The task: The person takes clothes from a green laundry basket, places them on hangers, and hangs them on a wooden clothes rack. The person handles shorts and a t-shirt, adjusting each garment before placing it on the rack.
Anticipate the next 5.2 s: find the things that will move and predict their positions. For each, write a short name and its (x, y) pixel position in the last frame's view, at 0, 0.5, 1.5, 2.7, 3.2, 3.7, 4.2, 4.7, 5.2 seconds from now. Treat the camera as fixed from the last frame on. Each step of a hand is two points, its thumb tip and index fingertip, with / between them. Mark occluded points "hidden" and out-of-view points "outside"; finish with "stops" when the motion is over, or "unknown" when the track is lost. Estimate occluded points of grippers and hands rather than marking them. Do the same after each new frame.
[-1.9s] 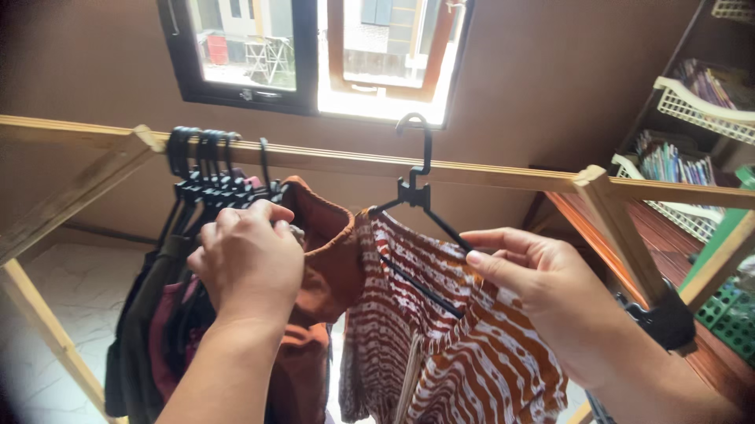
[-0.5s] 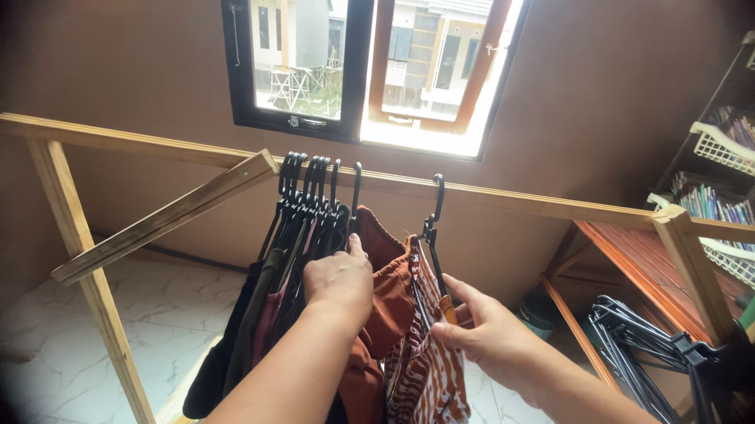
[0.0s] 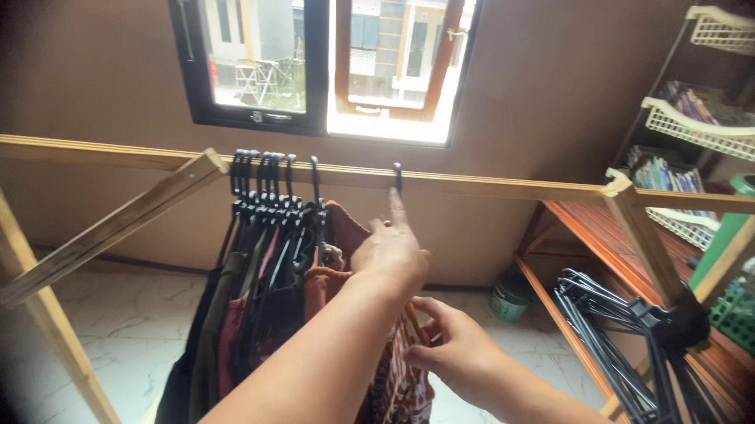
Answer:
orange and white patterned shirt: (399, 377) (380, 379) (371, 325) (334, 323) (362, 317) (348, 341) (283, 322) (283, 322) hidden
black plastic shirt hanger: (396, 194) (345, 192) hidden (310, 198) (323, 209) (297, 201) (300, 205) hidden hidden
bunch of clothes on black hangers: (260, 300) (260, 300) (307, 319) (232, 284) (257, 312) (241, 307) (275, 273) hidden hidden
left hand: (421, 250)/(383, 180) (355, 229)/(322, 158) (330, 182)/(338, 149) (310, 281)/(323, 245) (336, 288)/(333, 262) (342, 273)/(340, 261) (405, 237)/(369, 205) (622, 253)/(622, 205) outside
right hand: (402, 356)/(407, 302) (363, 345)/(343, 298) (375, 230)/(377, 151) (397, 237)/(384, 154) (404, 238)/(387, 159) (529, 322)/(524, 260) (581, 389)/(566, 361) (709, 384)/(673, 354) outside

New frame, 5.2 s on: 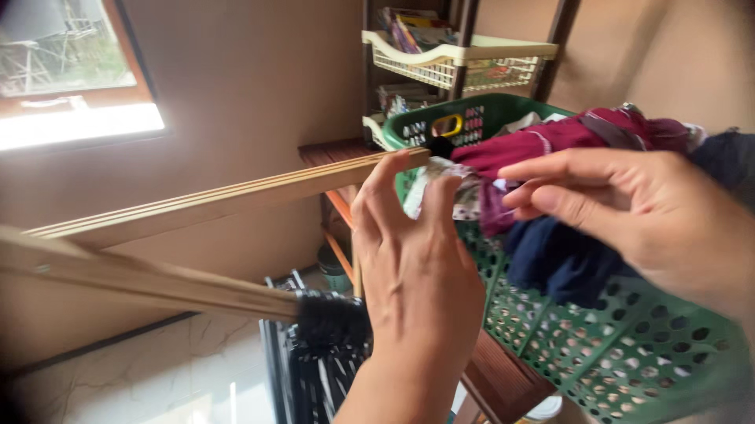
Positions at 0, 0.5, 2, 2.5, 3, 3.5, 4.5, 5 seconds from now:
navy blue shorts: (725, 159) (725, 159) (747, 221) (690, 198) (626, 197) (479, 268) outside hidden
left hand: (443, 232)/(451, 178) (539, 144)/(549, 109) (691, 236)/(682, 211) (606, 175)/(598, 178) (454, 83)/(465, 81) (389, 251)/(420, 210) outside outside
right hand: (546, 206)/(514, 183) (579, 257)/(564, 226) outside (722, 207)/outside outside (497, 109)/outside outside outside

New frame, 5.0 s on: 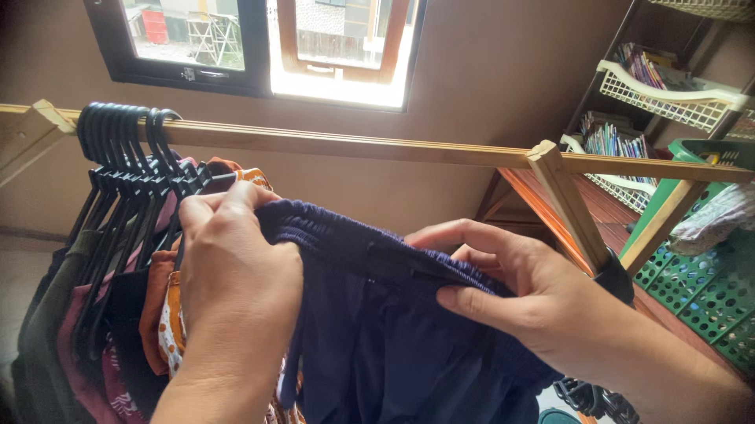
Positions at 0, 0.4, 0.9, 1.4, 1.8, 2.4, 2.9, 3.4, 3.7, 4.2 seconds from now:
navy blue shorts: (389, 330) (352, 319) (397, 270) (532, 253) (597, 324) (735, 353) outside (689, 335) (667, 343) (544, 347)
black plastic hanger: hidden hidden hidden hidden hidden hidden hidden (518, 294) (555, 273) (483, 264)
left hand: (275, 246)/(267, 208) (232, 175)/(221, 172) (250, 220)/(299, 188) (416, 162)/(413, 149) (556, 217)/(538, 186) (555, 296)/(545, 306) (530, 301)/(521, 297) (550, 291)/(539, 294) (597, 258)/(584, 259) (496, 278)/(502, 295)
right hand: (442, 305)/(420, 257) (475, 294)/(474, 282) (556, 220)/(546, 207) (670, 193)/(665, 175) (605, 292)/(595, 284) (728, 334)/(689, 337) outside/(720, 293) (674, 269)/(643, 277) (659, 269)/(632, 274) (531, 275)/(506, 279)

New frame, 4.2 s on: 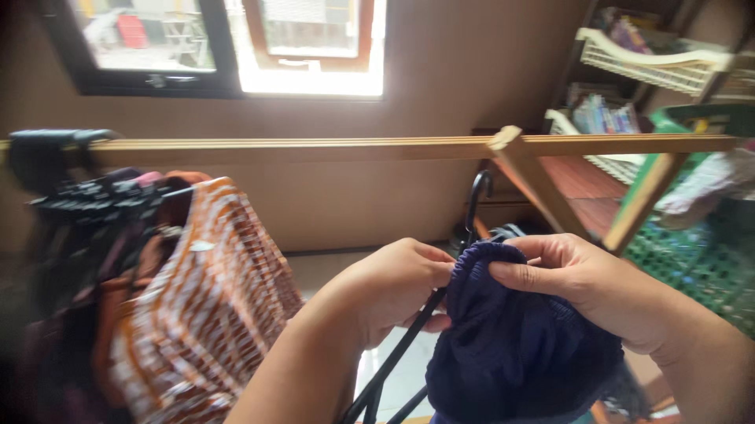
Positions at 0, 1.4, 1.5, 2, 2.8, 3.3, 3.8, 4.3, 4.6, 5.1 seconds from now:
navy blue shorts: (519, 342) (351, 282) (350, 278) (398, 288) (412, 328) (366, 328) (380, 316) (364, 334) (371, 321) (437, 308)
black plastic hanger: (454, 259) (207, 197) (231, 203) (347, 255) (323, 241) (278, 223) (303, 224) (243, 196) (254, 214) (248, 185)
left hand: (467, 273)/(475, 289) (206, 256)/(227, 229) (214, 270)/(243, 235) (388, 337)/(336, 271) (336, 288)/(334, 274) (300, 279)/(306, 262) (311, 310)/(319, 257) (237, 218)/(276, 230) (262, 241)/(279, 258) (245, 217)/(273, 234)
right hand: (503, 268)/(479, 273) (489, 223)/(489, 163) (469, 226)/(479, 151) (406, 229)/(404, 130) (504, 248)/(470, 219) (505, 222)/(489, 226) (474, 255)/(504, 193) (518, 240)/(500, 234) (515, 224)/(493, 194) (499, 238)/(470, 214)

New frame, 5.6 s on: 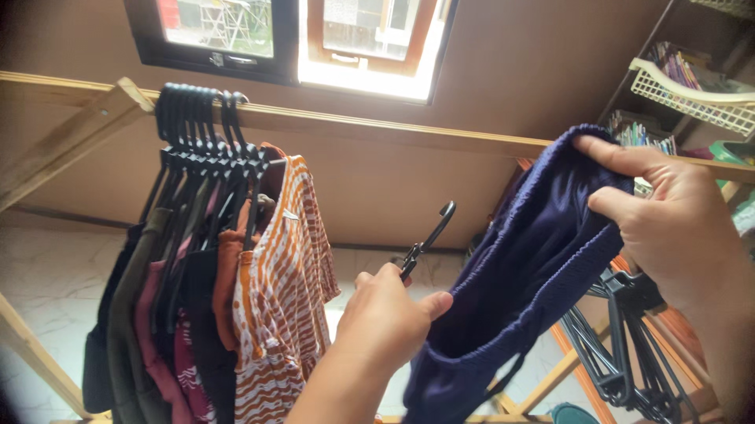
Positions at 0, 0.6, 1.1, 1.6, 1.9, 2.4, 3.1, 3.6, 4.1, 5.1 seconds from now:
navy blue shorts: (525, 283) (471, 317) (448, 311) (521, 323) (542, 307) (494, 302) (512, 304) (511, 291) (514, 311) (638, 232)
black plastic hanger: (412, 259) (337, 239) (314, 225) (416, 140) (427, 120) (432, 135) (401, 171) (446, 164) (477, 175) (636, 62)
left hand: (447, 298)/(398, 284) (344, 277)/(333, 260) (331, 268)/(315, 253) (402, 166)/(412, 183) (408, 152)/(419, 169) (420, 161)/(427, 176) (412, 197)/(422, 210) (440, 183)/(450, 217) (481, 189)/(493, 210) (643, 88)/(634, 133)
right hand: (593, 201)/(578, 150) (609, 228)/(580, 187) (597, 222)/(564, 188) (586, 213)/(583, 188) (592, 199)/(620, 152) (569, 193)/(599, 133) (559, 221)/(580, 96) (594, 176)/(682, 116) (611, 186)/(707, 88) (666, 224)/(630, 205)

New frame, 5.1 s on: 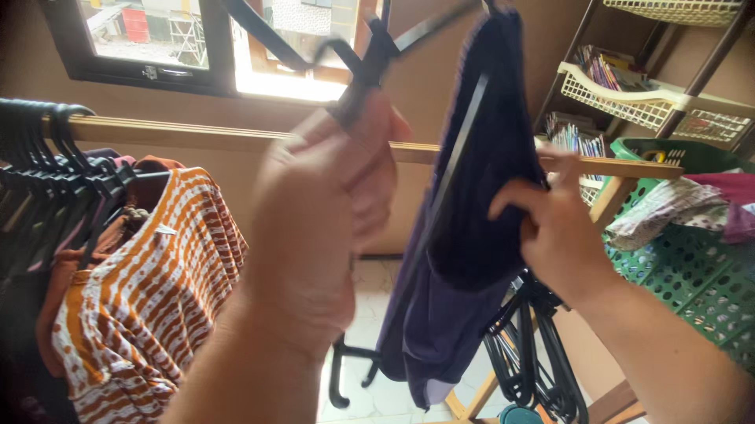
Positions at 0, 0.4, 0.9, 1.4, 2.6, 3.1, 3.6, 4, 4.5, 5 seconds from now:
navy blue shorts: (472, 236) (496, 257) (498, 309) (481, 317) (375, 293) (358, 307) (342, 307) (420, 325) (461, 317) (455, 290)
black plastic hanger: (368, 71) (507, 167) (424, 72) (284, 20) (246, 103) (293, 137) (353, 146) (460, 138) (465, 140) (474, 96)
left hand: (380, 97)/(392, 141) (465, 10)/(472, 44) outside outside (320, 112)/(295, 100) (359, 162)/(339, 154) (425, 178)/(393, 167) (392, 171)/(394, 160) (330, 171)/(295, 176) (338, 136)/(320, 152)
right hand: (539, 223)/(501, 206) (542, 258)/(504, 248) (565, 235)/(524, 214) (581, 231)/(540, 216) (483, 208)/(458, 216) (440, 234)/(422, 260) (506, 236)/(461, 286) (527, 262)/(517, 296) (562, 250)/(543, 281) (572, 219)/(572, 258)

